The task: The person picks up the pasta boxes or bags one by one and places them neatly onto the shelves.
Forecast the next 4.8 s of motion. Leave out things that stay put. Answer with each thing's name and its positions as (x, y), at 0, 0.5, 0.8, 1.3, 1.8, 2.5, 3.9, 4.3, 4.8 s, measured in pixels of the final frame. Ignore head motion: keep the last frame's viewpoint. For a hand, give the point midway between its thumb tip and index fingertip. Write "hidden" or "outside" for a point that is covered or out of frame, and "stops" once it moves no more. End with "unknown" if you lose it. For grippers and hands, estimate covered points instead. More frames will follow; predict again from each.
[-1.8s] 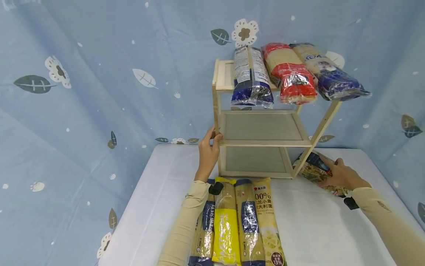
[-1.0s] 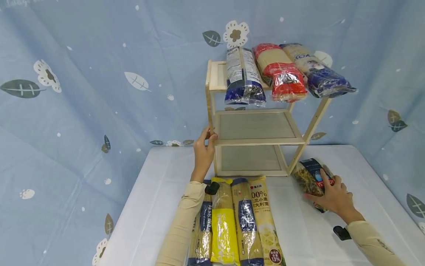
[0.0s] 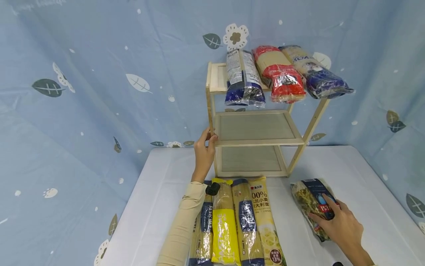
dark blue Agnesi bag of tricolor pasta: (317, 207) (321, 210) (321, 201) (311, 178) (297, 152) (279, 121) (271, 121) (271, 120) (278, 121)
right hand: (318, 208) (323, 209) (322, 199) (315, 178) (299, 149) (279, 111) (270, 113) (271, 113) (279, 132)

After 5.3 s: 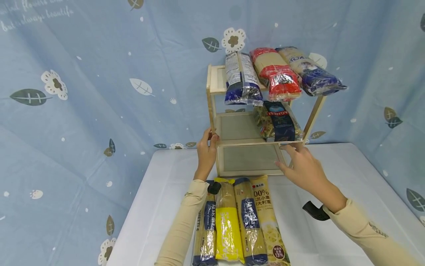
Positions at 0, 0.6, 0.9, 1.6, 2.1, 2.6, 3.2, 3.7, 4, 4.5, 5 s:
pale yellow 100% durum pasta bag: (268, 219) (268, 219) (268, 219) (267, 218) (268, 218) (267, 219) (268, 220) (269, 221) (270, 221) (278, 221) (280, 215)
right hand: (278, 156) (271, 189) (265, 202) (260, 225) (263, 230) (264, 234) (266, 232) (269, 231) (271, 229) (280, 227) (284, 222)

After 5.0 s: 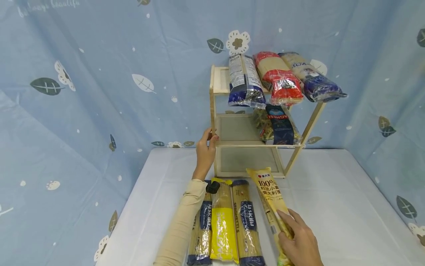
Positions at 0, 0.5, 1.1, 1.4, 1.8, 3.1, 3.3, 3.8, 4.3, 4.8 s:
pale yellow 100% durum pasta bag: (276, 216) (277, 206) (270, 188) (264, 169) (257, 150) (239, 129) (240, 130) stops
right hand: (280, 223) (282, 214) (278, 193) (272, 177) (262, 155) (232, 127) (232, 126) (230, 134) (236, 140) (288, 122)

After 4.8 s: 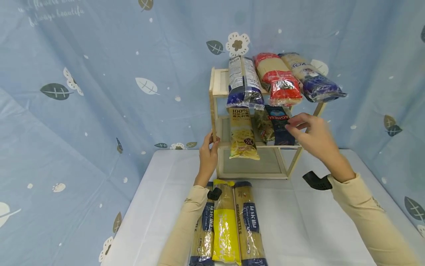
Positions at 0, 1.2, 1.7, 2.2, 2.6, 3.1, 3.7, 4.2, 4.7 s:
blue-label La Sicilia spaghetti pack: (248, 222) (249, 223) (254, 222) (254, 221) (255, 219) (261, 210) (269, 185) (272, 169) (275, 161)
left hand: (215, 136) (261, 234) (268, 235) (261, 228) (260, 225) (264, 215) (271, 188) (273, 172) (275, 163)
right hand: (288, 123) (320, 108) stops

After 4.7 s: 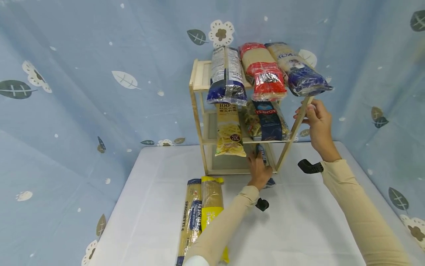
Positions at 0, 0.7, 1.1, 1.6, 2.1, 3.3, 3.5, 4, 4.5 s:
left hand: (264, 158) (267, 160) (269, 160) (267, 162) (268, 166) (247, 188) (242, 193) (226, 206) (220, 220)

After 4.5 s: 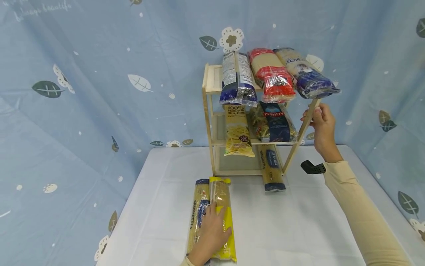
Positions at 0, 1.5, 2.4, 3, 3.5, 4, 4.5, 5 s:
bright yellow spaghetti pack: (222, 218) (231, 214) (243, 206) (250, 185) (251, 169) (253, 162) stops
left hand: (227, 218) (239, 219) (248, 213) (253, 191) (255, 173) (256, 165) (257, 160) (255, 160)

